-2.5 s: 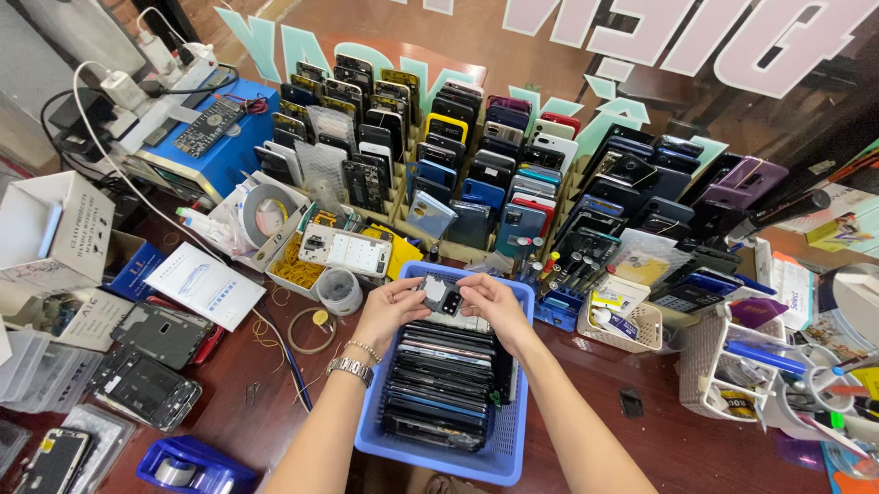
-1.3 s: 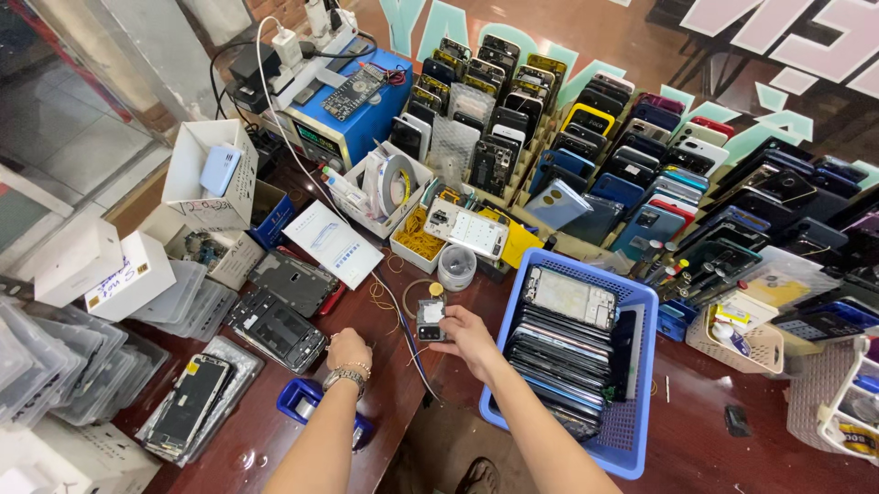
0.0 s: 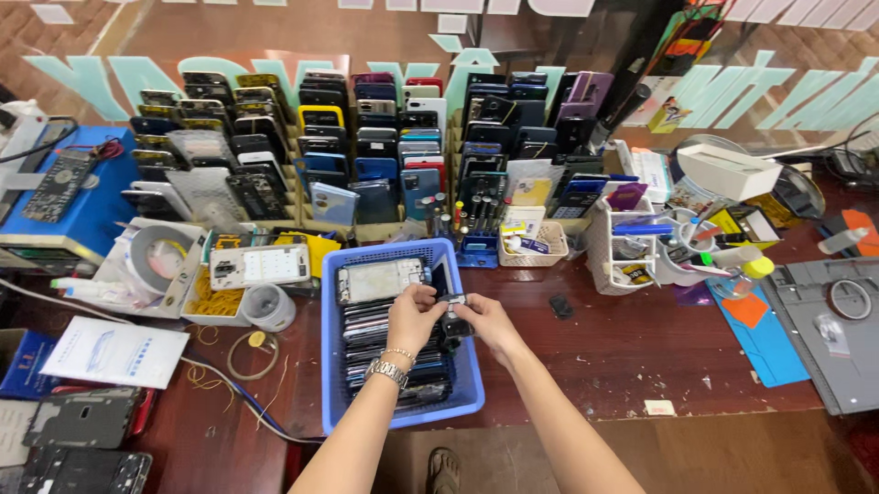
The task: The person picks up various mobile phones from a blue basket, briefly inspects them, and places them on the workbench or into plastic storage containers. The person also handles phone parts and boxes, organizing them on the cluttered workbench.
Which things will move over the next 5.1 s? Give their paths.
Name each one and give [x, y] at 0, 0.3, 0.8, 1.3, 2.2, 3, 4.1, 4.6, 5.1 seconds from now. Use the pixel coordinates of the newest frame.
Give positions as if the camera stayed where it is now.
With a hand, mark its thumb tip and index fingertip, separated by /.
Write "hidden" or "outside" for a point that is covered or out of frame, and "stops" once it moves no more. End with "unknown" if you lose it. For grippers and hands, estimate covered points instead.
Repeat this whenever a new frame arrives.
small black phone cover part: [453, 316] [511, 310] [521, 321] [530, 315] stops
black phone midframe: [82, 472] [82, 472] [82, 472] [82, 472] [82, 472] [82, 472] [82, 472] [86, 484] [102, 478]
left hand: [445, 305]/[433, 296] [494, 308]/[489, 293] [501, 294]/[500, 283] [370, 299]/[347, 292] [364, 279]/[360, 270] [373, 309]/[351, 287] [224, 378]/[225, 368] [93, 492]/outside outside
right hand: [455, 308]/[450, 307] [520, 301]/[519, 295] [526, 308]/[535, 289] [419, 267]/[420, 254] [439, 268]/[427, 237] [421, 273]/[425, 259] [257, 369]/[253, 354] [151, 446]/[148, 436] [121, 466]/[119, 452]

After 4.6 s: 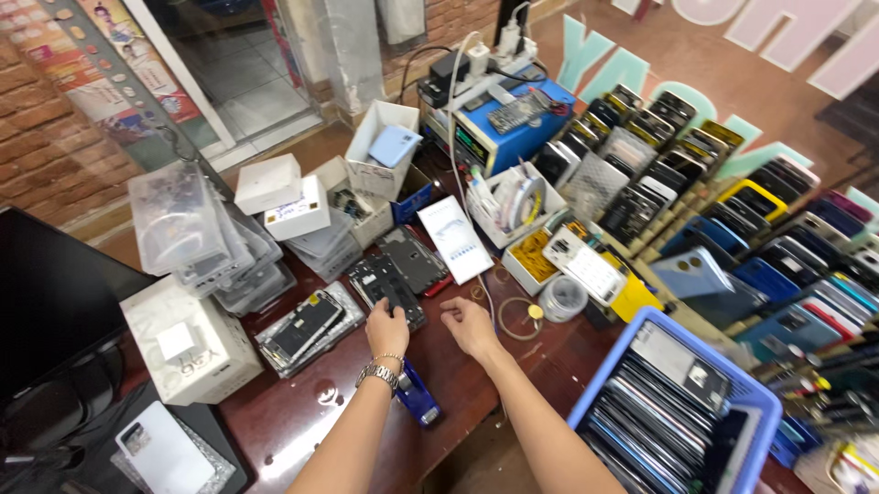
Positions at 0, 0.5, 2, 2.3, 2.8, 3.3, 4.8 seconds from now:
black phone midframe: [385, 290] [394, 297] [635, 358] [677, 365] [677, 365] [688, 365] [688, 365]
black phone screen: hidden hidden [404, 300] [404, 300] [404, 300] [404, 300] [384, 284]
left hand: [397, 305]/[387, 299] [387, 302]/[372, 303] [611, 328]/[623, 328] [646, 354]/[634, 338] [643, 359]/[630, 334] [564, 321]/[573, 316] [397, 295]/[394, 292]
right hand: [444, 316]/[444, 306] [416, 305]/[419, 295] [698, 397]/[697, 381] [732, 400]/[736, 388] [734, 393]/[753, 382] [597, 346]/[598, 336] [407, 323]/[405, 307]

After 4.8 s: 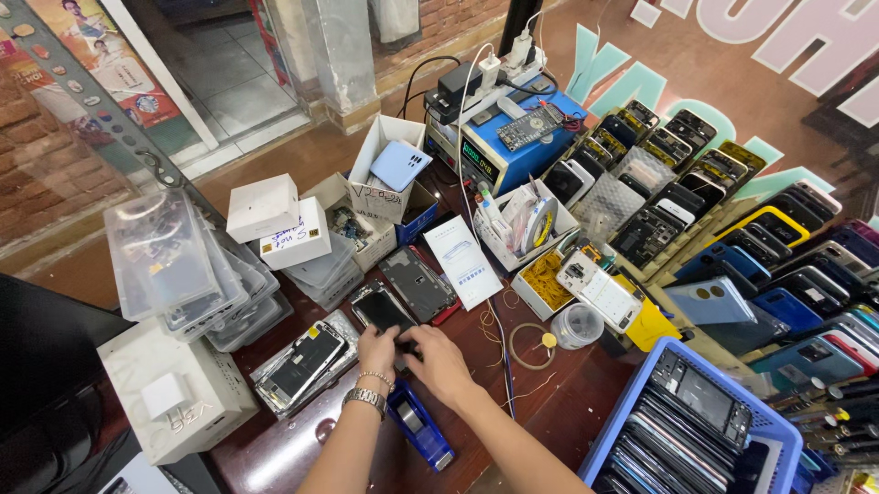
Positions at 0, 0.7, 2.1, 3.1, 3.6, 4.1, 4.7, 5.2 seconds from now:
black phone screen: [383, 314] [445, 316] [671, 440] [683, 438] stops
left hand: [397, 322]/[393, 318] [419, 327]/[418, 314] [652, 441]/[655, 425] [655, 427]/[661, 409] [653, 444]/[666, 418] [579, 377]/[579, 364] [404, 328]/[378, 318] [404, 325]/[383, 326]
right hand: [409, 360]/[407, 343] [466, 332]/[460, 323] [728, 463]/[728, 439] [717, 451]/[717, 438] [724, 450]/[737, 441] [596, 381]/[599, 371] [450, 347]/[448, 334] [412, 358]/[409, 345]

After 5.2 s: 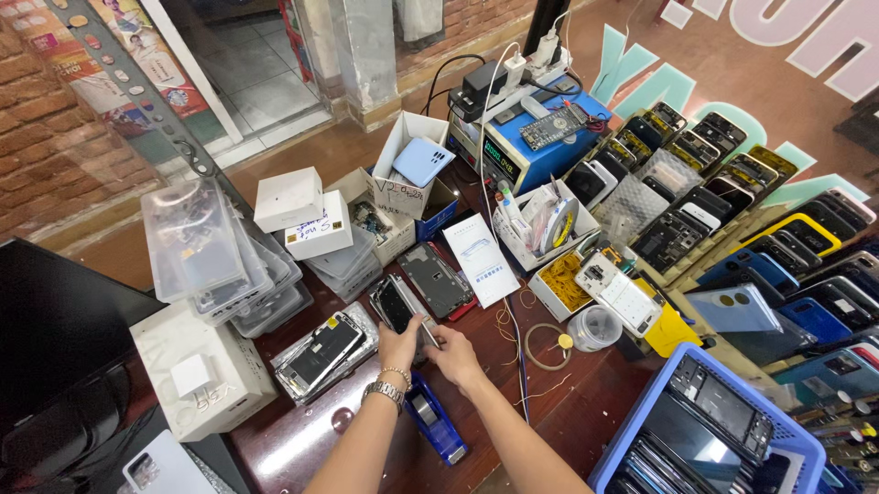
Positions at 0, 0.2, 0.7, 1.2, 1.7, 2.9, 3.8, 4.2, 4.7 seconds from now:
white-backed phone: [402, 310] [396, 313] [471, 315] [590, 379] outside outside stops
left hand: [418, 319]/[397, 320] [408, 318]/[406, 307] [476, 331]/[482, 317] [597, 387]/[599, 374] [665, 485]/[673, 467] [670, 492]/[669, 481] [413, 328]/[396, 316] [418, 324]/[402, 326] [410, 326]/[407, 320]
right hand: [426, 352]/[423, 339] [413, 364]/[412, 337] [498, 340]/[495, 314] [633, 420]/[624, 398] outside outside [458, 340]/[456, 330] [438, 336]/[443, 326] [434, 333]/[433, 322]

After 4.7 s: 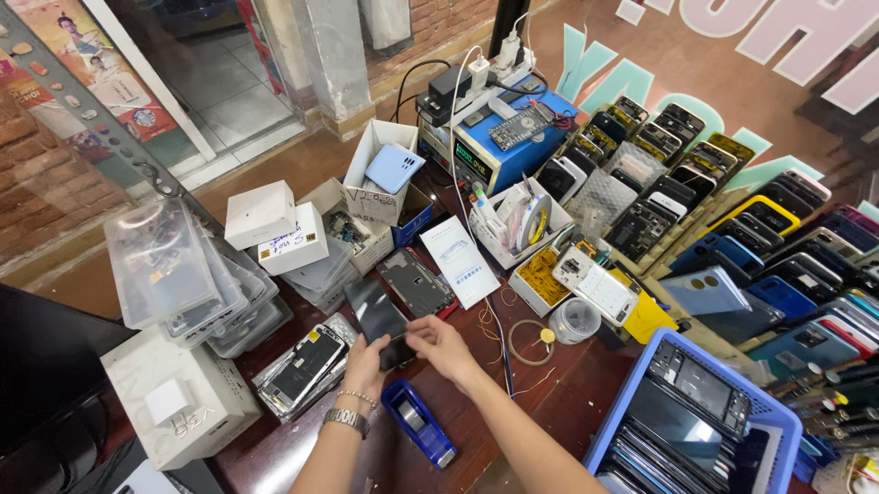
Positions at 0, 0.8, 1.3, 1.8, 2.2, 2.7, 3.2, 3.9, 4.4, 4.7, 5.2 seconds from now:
phone screen with orange flex cable: [380, 321] [522, 360] [621, 436] outside [615, 488] [599, 487] stops
silver-blue Samsung phone: hidden [387, 330] [387, 330] [387, 330] [387, 330] [387, 330] [387, 330] [386, 331] [385, 331] [385, 330] [414, 319]
left hand: [387, 336]/[384, 330] [531, 394]/[539, 371] [628, 462]/[636, 449] outside outside [645, 479]/[637, 465] [527, 369]/[524, 362] [383, 335]/[372, 338] [381, 334]/[368, 338] [376, 334]/[379, 339] [403, 324]/[404, 317]
right hand: [409, 340]/[408, 330] [559, 375]/[573, 338] [704, 468]/[694, 447] outside outside outside [546, 397]/[544, 387] [428, 345]/[426, 336] [413, 353]/[416, 340] [412, 347]/[416, 336] [441, 340]/[439, 325]

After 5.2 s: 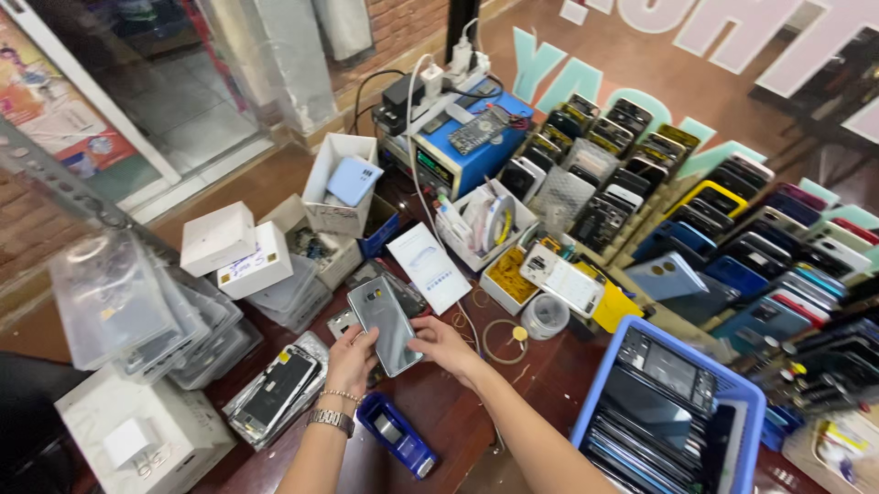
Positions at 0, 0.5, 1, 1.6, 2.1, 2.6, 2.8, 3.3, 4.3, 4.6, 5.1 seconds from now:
silver-blue Samsung phone: [385, 325] [527, 352] [751, 452] outside [719, 481] [725, 484] [724, 483] outside outside hidden hidden
grey and black phone frame: [345, 325] [345, 325] [345, 325] [345, 325] [345, 325] [345, 325] [345, 325] [345, 325] [345, 325] [345, 325] [363, 344]
left hand: [375, 331]/[377, 324] [511, 346]/[514, 341] [663, 428]/[662, 419] [680, 487]/[688, 483] [673, 483]/[683, 483] [675, 483]/[689, 487] [675, 483]/[688, 487] [687, 463]/[695, 462] [484, 338]/[485, 330] [371, 334]/[350, 334] [365, 344]/[349, 352]
right hand: [412, 343]/[410, 329] [534, 358]/[531, 341] [744, 440]/[760, 433] outside outside/[733, 484] outside/[744, 479] outside/[745, 483] [728, 485]/[738, 474] [503, 356]/[508, 345] [420, 354]/[420, 347] [384, 359]/[385, 347]

